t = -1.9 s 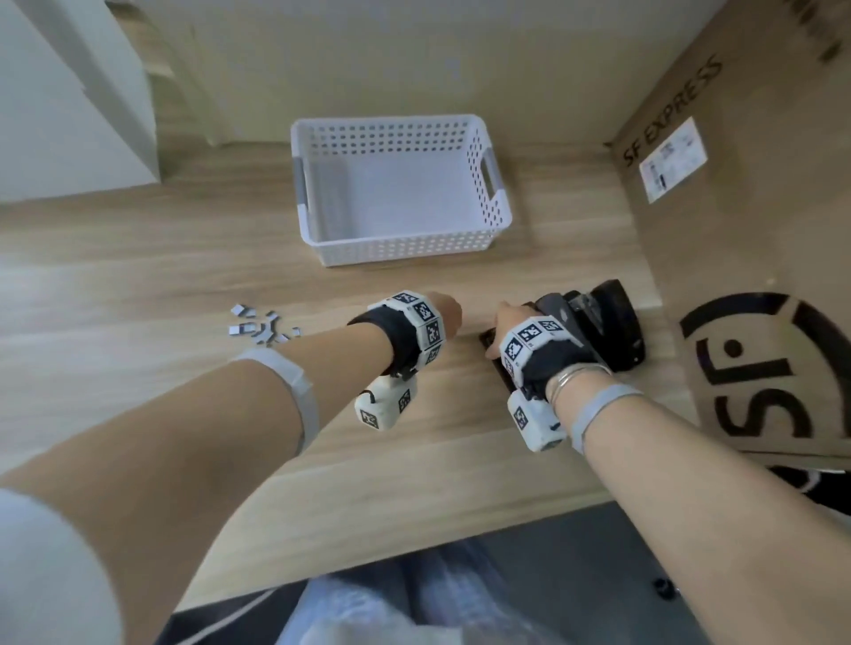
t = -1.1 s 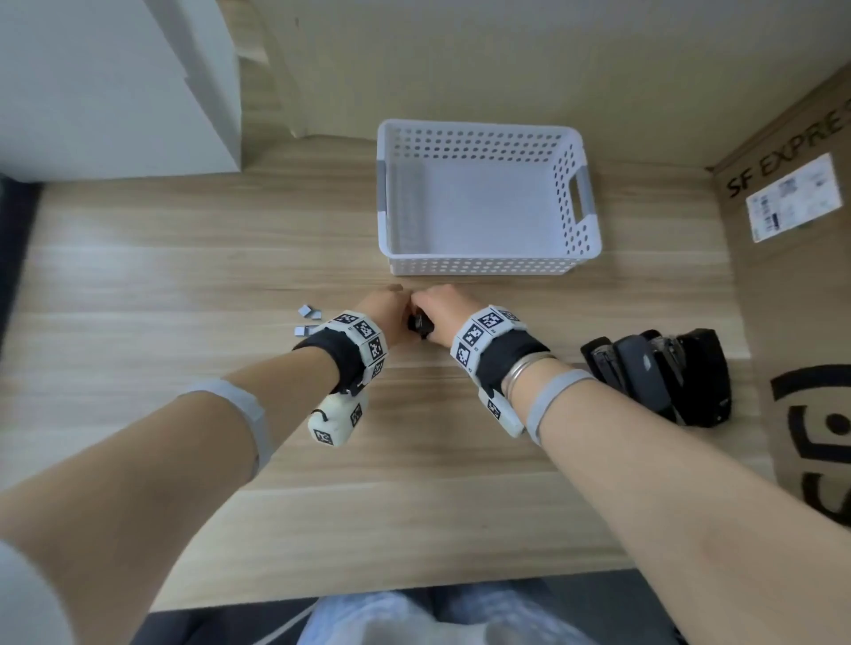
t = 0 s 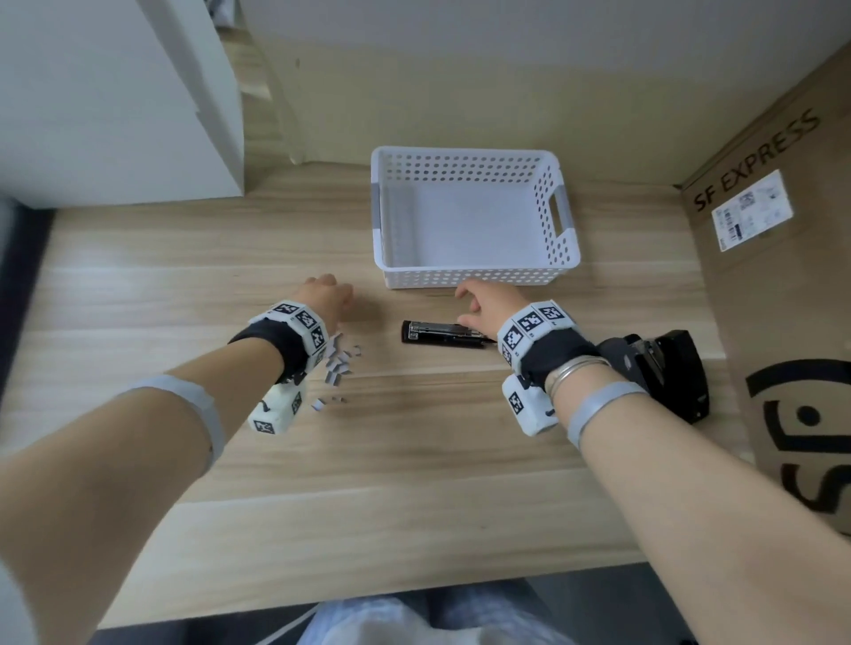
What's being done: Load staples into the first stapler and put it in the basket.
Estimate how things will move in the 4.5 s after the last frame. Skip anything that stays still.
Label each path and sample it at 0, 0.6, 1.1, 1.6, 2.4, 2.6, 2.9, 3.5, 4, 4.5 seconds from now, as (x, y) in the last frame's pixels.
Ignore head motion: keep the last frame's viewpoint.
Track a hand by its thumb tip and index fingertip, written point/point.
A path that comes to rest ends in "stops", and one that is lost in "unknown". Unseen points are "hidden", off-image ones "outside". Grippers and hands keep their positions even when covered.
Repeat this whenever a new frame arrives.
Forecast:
silver staple strip: hidden hidden hidden (423, 312) (424, 328) (449, 329) hidden hidden hidden hidden
silver staple strip: hidden hidden hidden hidden hidden hidden hidden hidden (418, 310) (434, 330)
left hand: (324, 310)/(347, 303) (333, 351)/(346, 349) (377, 329)/(375, 325) (423, 318)/(418, 318) (403, 329)/(410, 322) (361, 319)/(377, 309) (334, 340)/(353, 330) (354, 329)/(358, 323) (414, 319)/(417, 306) (412, 328)/(417, 322)
right hand: (459, 317)/(457, 293) (445, 323)/(440, 305) (439, 324)/(436, 315) (427, 322)/(428, 320) (438, 325)/(437, 325) (467, 327)/(454, 321) (447, 314)/(438, 315) (440, 314)/(431, 317) (420, 317)/(419, 308) (439, 329)/(441, 329)

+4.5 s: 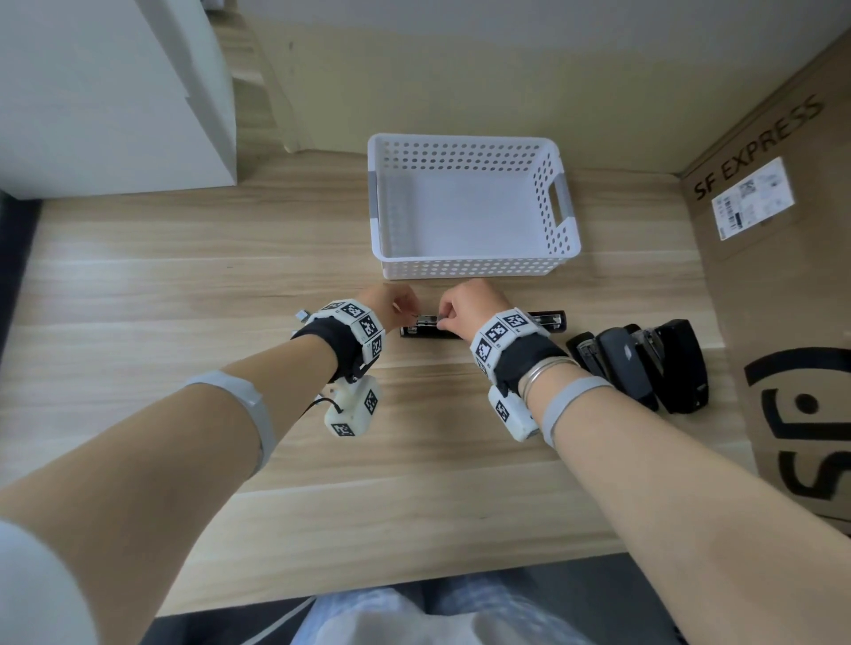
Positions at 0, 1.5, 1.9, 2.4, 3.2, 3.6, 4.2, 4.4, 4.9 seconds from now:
silver staple strip: hidden hidden (411, 294) (425, 321) hidden hidden hidden hidden hidden
silver staple strip: hidden hidden hidden hidden hidden (378, 338) (426, 314) (430, 321) hidden
left hand: (410, 319)/(415, 313) (355, 314)/(364, 312) (412, 303)/(415, 286) (400, 312)/(416, 310) (336, 349)/(354, 347) (370, 334)/(376, 332) (414, 303)/(416, 311) (404, 310)/(415, 315) (345, 304)/(372, 302)
right hand: (437, 320)/(440, 320) (424, 309)/(420, 305) (410, 313)/(410, 307) (434, 317)/(433, 321) (435, 311)/(433, 306) (426, 316)/(424, 315) (425, 313)/(427, 313) (434, 320)/(433, 317) (426, 316)/(423, 315)

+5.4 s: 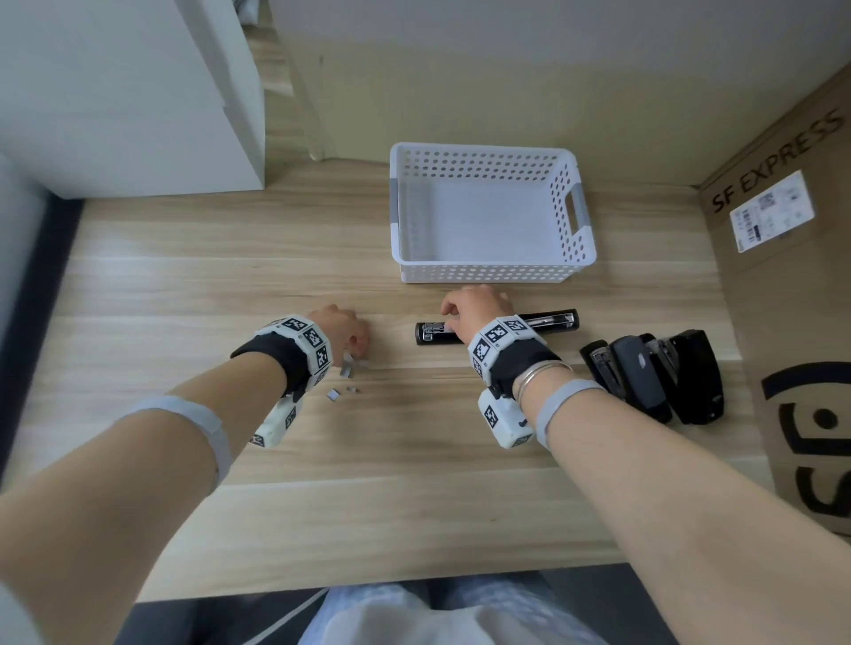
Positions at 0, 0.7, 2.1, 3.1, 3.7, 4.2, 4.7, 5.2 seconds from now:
silver staple strip: hidden (430, 298) (429, 322) hidden (428, 300) (434, 333) hidden hidden
left hand: (347, 359)/(358, 351) (435, 306)/(435, 293) (398, 313)/(423, 313) (397, 316)/(404, 312) (431, 310)/(424, 301) (407, 328)/(427, 323) (418, 341)/(425, 323) (417, 340)/(426, 322)
right hand: (448, 317)/(442, 310) (426, 317)/(427, 302) (431, 320)/(430, 320) (439, 316)/(433, 313) (429, 307)/(432, 302) (433, 331)/(429, 328) (435, 329)/(433, 329) (431, 323)/(432, 326)

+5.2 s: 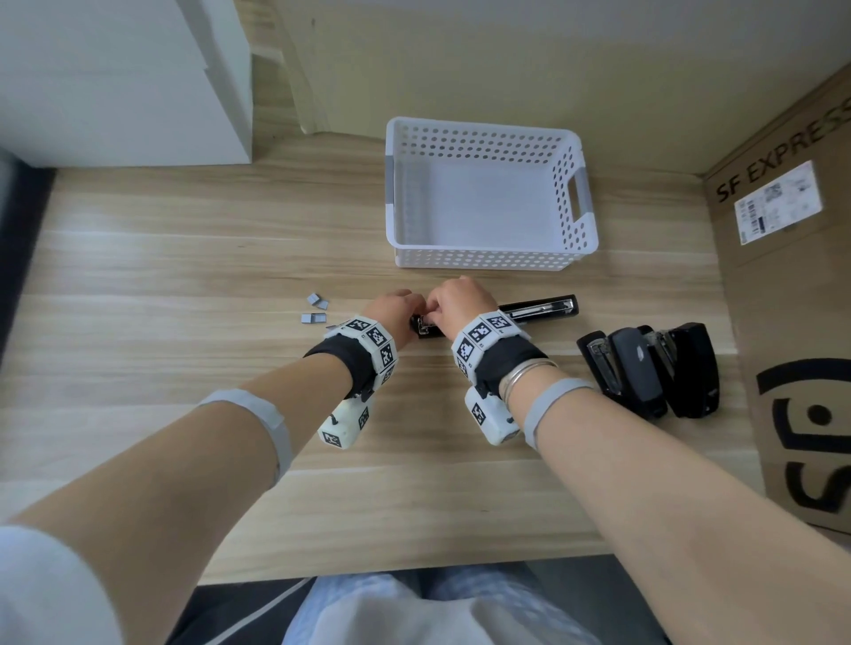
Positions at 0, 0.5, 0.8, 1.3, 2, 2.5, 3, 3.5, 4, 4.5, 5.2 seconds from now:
slim black stapler: (500, 315) (502, 316) (501, 316) (501, 316) (495, 318) (495, 318) (502, 317) (500, 322) (499, 321) (482, 324) (427, 320)
silver staple strip: hidden hidden hidden hidden (433, 300) (424, 308) (426, 321) (424, 320) hidden hidden hidden
left hand: (410, 327)/(420, 309) (410, 325)/(422, 307) (411, 326)/(419, 308) (409, 326)/(418, 309) (434, 305)/(426, 304) (423, 311)/(413, 307) (395, 313)/(416, 312) (401, 309)/(417, 309) (404, 310)/(417, 309) (424, 328)/(433, 309) (423, 332)/(417, 310)
right hand: (425, 310)/(427, 314) (437, 311)/(438, 311) (424, 313)/(426, 311) (426, 307)/(425, 315) (433, 300)/(434, 300) (428, 316)/(425, 309) (431, 319)/(428, 320) (424, 321)/(427, 316) (428, 314)/(429, 317) (539, 332)/(531, 309) (428, 328)/(434, 312)

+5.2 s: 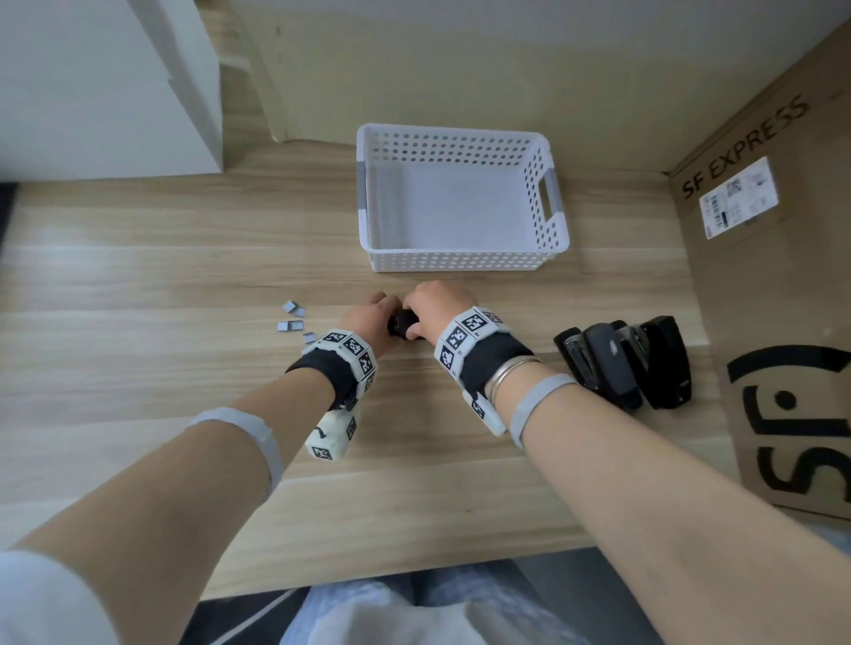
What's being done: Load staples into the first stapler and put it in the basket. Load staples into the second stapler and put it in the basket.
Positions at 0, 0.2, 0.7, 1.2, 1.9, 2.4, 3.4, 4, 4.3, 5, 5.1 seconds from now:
slim black stapler: (404, 323) (407, 320) (438, 282) (416, 178) (400, 207) stops
gray and black stapler: (605, 363) (605, 363) (605, 363) hidden hidden hidden (505, 341) (427, 339) (475, 346) (497, 338) (497, 338)
left hand: (402, 336)/(395, 314) (402, 332)/(399, 313) (411, 297)/(415, 275) (360, 157)/(362, 147) (362, 165)/(369, 170) (434, 204)/(451, 210) (459, 340)/(457, 307) (417, 352)/(412, 325) (411, 352)/(406, 325) (339, 313)/(365, 302) (304, 314)/(330, 300)
right hand: (405, 331)/(412, 315) (408, 330)/(408, 311) (412, 295)/(431, 258) (396, 144)/(427, 119) (384, 183)/(410, 173) (475, 202)/(485, 195) unknown

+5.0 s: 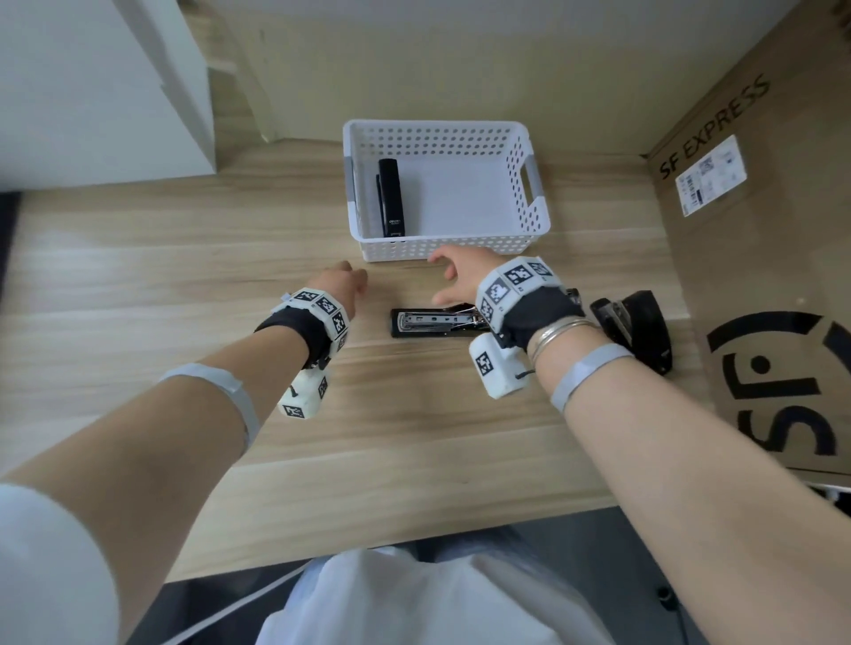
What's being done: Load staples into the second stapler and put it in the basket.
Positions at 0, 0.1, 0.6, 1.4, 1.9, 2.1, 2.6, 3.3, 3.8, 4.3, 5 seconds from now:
silver staple strip: hidden hidden hidden (383, 304) (383, 301) (383, 307) (423, 316) hidden hidden hidden hidden
left hand: (336, 301)/(360, 290) (303, 304)/(327, 290) (314, 307)/(325, 305) (380, 306)/(378, 296) (375, 308)/(376, 299) (377, 317)/(379, 305) (383, 317)/(391, 310) (359, 317)/(371, 309) (360, 310)/(372, 313) (395, 306)/(401, 300) (417, 322)/(415, 302)
right hand: (434, 301)/(431, 257) (421, 297)/(417, 266) (414, 298)/(402, 286) (387, 308)/(386, 303) (389, 308)/(385, 305) (386, 312)/(386, 304) (427, 319)/(425, 314) (437, 315)/(433, 312) (443, 297)/(431, 297) (400, 304)/(403, 300) (423, 313)/(423, 308)

